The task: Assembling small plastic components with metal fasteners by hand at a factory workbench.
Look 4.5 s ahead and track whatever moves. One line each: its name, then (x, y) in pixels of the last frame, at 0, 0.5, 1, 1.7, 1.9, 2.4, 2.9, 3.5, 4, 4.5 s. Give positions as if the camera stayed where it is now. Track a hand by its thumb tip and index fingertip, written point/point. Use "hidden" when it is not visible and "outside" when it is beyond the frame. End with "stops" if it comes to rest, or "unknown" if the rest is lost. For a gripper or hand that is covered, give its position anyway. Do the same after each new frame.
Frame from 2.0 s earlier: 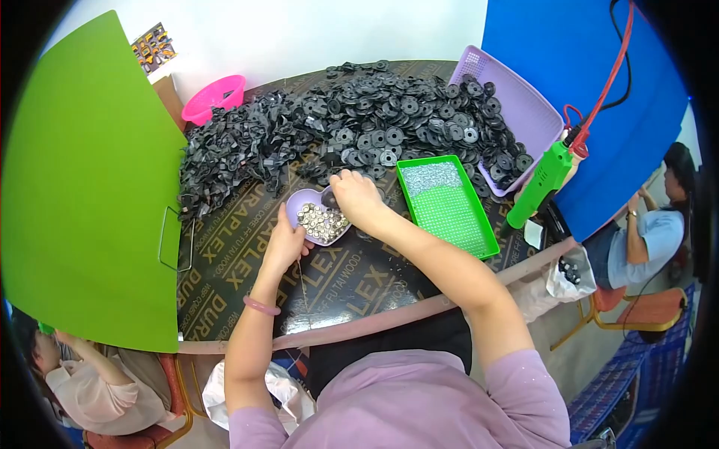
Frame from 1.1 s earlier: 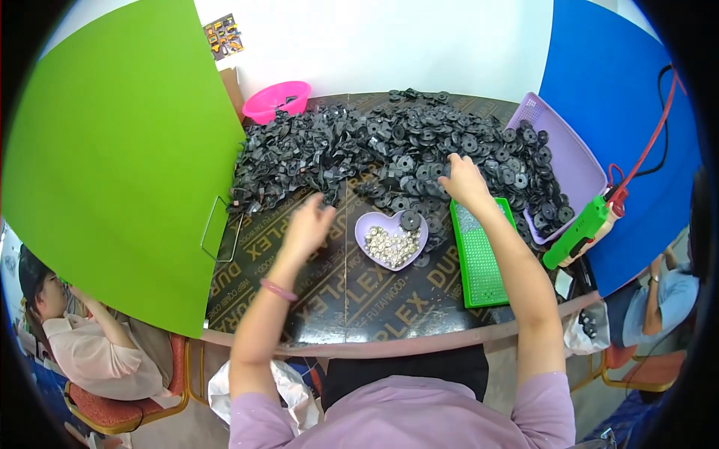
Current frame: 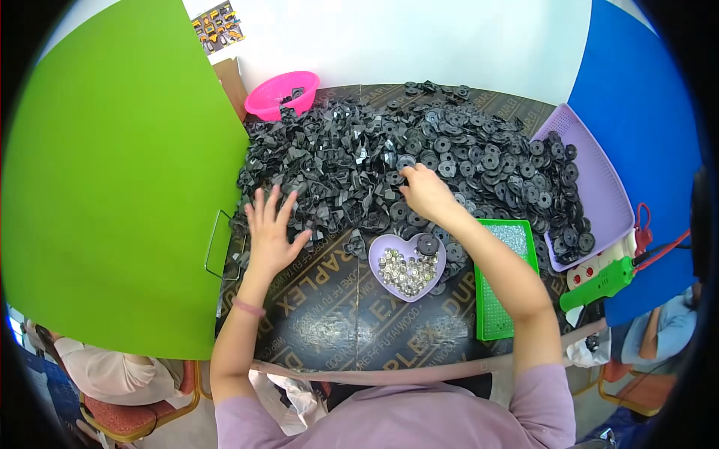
black plastic disc: (427, 244) (427, 244) (427, 244) (427, 244) (427, 244) (427, 244) (427, 244) (425, 245) (427, 279) (394, 282)
black plastic housing: hidden hidden (303, 269) (368, 247) (384, 253) (400, 268) (404, 266) (370, 254) (385, 268) (392, 285)
small round metal fastener: hidden hidden hidden hidden (404, 260) (405, 265) (406, 270) (370, 257) (387, 272) hidden
left hand: (305, 232)/(292, 192) (285, 262)/(282, 240) (318, 264)/(308, 253) (346, 235)/(369, 237) (365, 250)/(384, 245) (386, 269)/(404, 263) (384, 261)/(402, 254) (349, 249)/(364, 240) (366, 263)/(384, 255) (374, 269)/(394, 264)
right hand: (404, 190)/(405, 175) (348, 254)/(344, 249) (436, 249)/(430, 228) (414, 286)/(409, 281) (424, 270)/(411, 259) (414, 281)/(409, 274) (419, 283)/(414, 272) (428, 241)/(428, 228) (445, 280)/(439, 283) (388, 266)/(389, 263)

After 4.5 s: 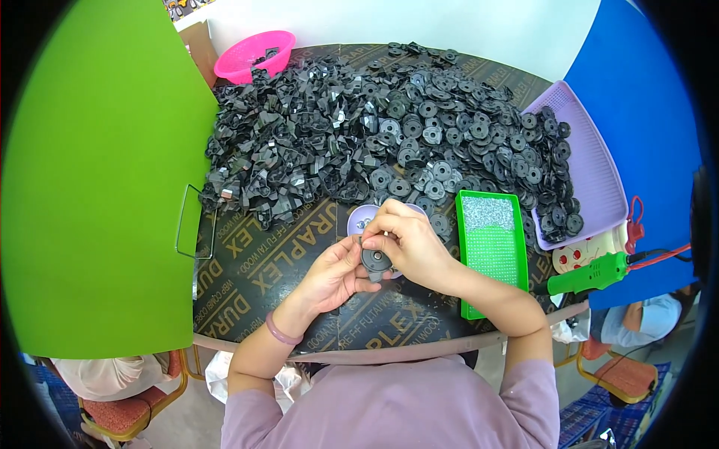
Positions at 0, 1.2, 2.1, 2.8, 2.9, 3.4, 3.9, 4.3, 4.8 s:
black plastic disc: (376, 259) (368, 250) (261, 262) (210, 266) stops
black plastic housing: (375, 266) (366, 254) (257, 265) (208, 269) stops
black plastic housing: (329, 298) (329, 298) (329, 298) (345, 232) (353, 234) (350, 234) (361, 238) stops
left hand: (354, 243)/(375, 237) (344, 235)/(369, 233) (246, 266)/(231, 239) (338, 218)/(348, 220) (331, 214)/(361, 211) (332, 227)/(352, 216) (347, 235)/(360, 222) (338, 234)/(354, 219) (337, 231)/(356, 220)
right hand: (370, 240)/(370, 237) (372, 236)/(367, 223) (391, 239)/(375, 227) (390, 240)/(385, 232) (393, 238)/(388, 234) (394, 232)/(389, 227) (366, 231)/(371, 226) (386, 195)/(390, 183) (436, 187)/(439, 176)

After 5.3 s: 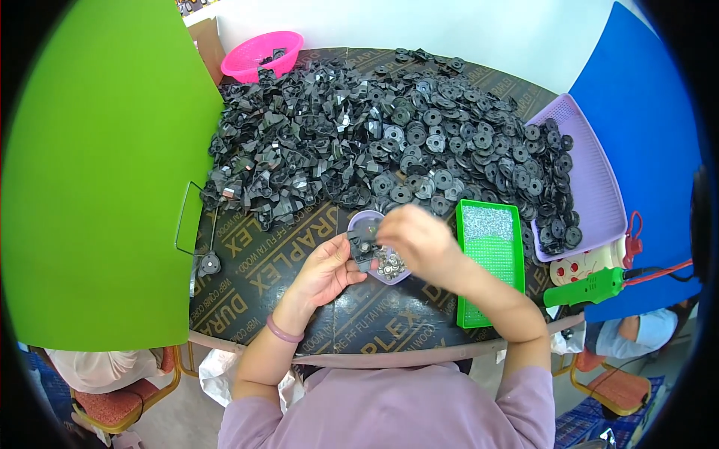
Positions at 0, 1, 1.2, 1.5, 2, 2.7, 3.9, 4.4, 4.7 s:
black plastic housing: (362, 247) (362, 277) (362, 277) (361, 269) (366, 267) (371, 261) (221, 272) stops
black plastic disc: (368, 231) (368, 273) (366, 274) (366, 266) (371, 264) (374, 258) (224, 271) stops
black plastic housing: hidden hidden hidden hidden hidden hidden hidden (293, 225) (315, 218)
left hand: (342, 239)/(364, 232) (353, 253)/(371, 258) (351, 250)/(368, 257) (347, 248)/(366, 252) (353, 249)/(371, 251) (351, 248)/(371, 245) (272, 220)/(254, 205) (310, 233)/(281, 216) (326, 206)/(322, 210)
right hand: (388, 237)/(387, 233) (397, 278)/(391, 275) (392, 282)/(386, 276) (392, 280)/(384, 269) (391, 282)/(393, 272) (386, 273)/(380, 250) (402, 201)/(402, 193) (390, 207)/(396, 198) (404, 207)/(406, 195)

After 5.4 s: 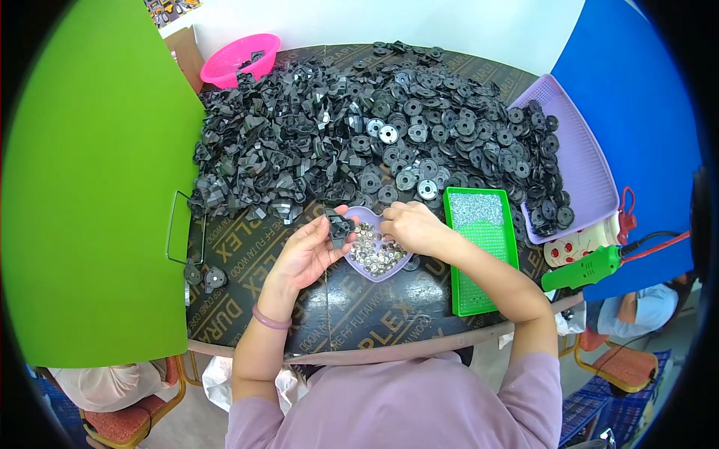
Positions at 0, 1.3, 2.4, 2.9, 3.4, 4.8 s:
black plastic housing: (339, 228) hidden (362, 245) (363, 244) (361, 240) (354, 241)
black plastic disc: hidden hidden hidden (408, 210) (399, 214) (362, 243)
right hand: (390, 238)/(388, 232) (403, 214)/(396, 205) (378, 253)/(377, 239) (400, 235)/(387, 204) (397, 221)/(391, 196) (384, 271)/(380, 253)

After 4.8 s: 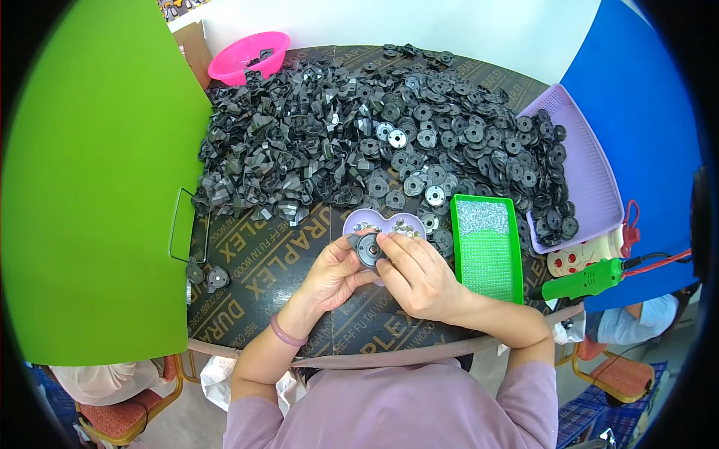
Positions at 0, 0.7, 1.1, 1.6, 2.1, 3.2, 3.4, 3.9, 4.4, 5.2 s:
black plastic housing: (364, 248) (313, 231) (237, 248) (211, 253) stops
black plastic disc: (372, 250) (314, 231) (238, 246) (213, 251) stops
black plastic housing: hidden hidden hidden hidden hidden (368, 252) (375, 252) (381, 254) (387, 266) (386, 265)
black plastic disc: hidden hidden (413, 184) (427, 190) hidden hidden (436, 220) (431, 234) (390, 260) (388, 259)
left hand: (352, 254)/(369, 231) (330, 237)/(320, 216) (239, 243)/(228, 227) (272, 220)/(263, 202) (280, 231)/(273, 211) (351, 234)/(379, 233) (352, 233)/(379, 232) (358, 235)/(385, 237) (370, 244)/(389, 240) (373, 248)/(390, 244)
right hand: (390, 277)/(387, 260) (399, 238)/(394, 224) (409, 195)/(413, 171) (427, 190)/(431, 179) (398, 236)/(386, 228) (384, 263)/(376, 246) (409, 233)/(398, 207) (422, 232)/(419, 200) (376, 247)/(381, 241) (374, 261)/(375, 246)

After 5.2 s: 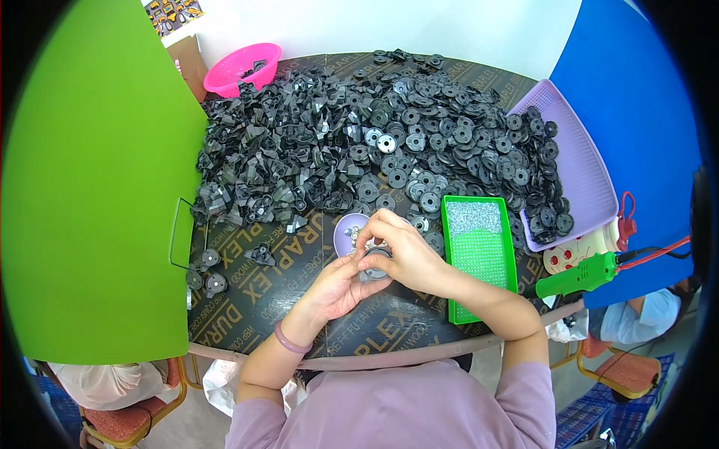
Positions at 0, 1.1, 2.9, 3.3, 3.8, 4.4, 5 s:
black plastic housing: (374, 267) (208, 308) stops
black plastic disc: (376, 262) (209, 305) stops
black plastic housing: (261, 255) (261, 255) (343, 242) (347, 245) (337, 241) stops
left hand: (363, 251)/(380, 247) (209, 310)/(197, 302) (327, 239)/(346, 228) (332, 241)/(349, 233) (320, 236)/(339, 225) stops
right hand: (364, 264)/(364, 249) (419, 206)/(415, 192) (386, 239)/(382, 234) (383, 234)/(381, 228) (386, 221)/(385, 213) (380, 238)/(378, 234) (382, 241)/(381, 236)

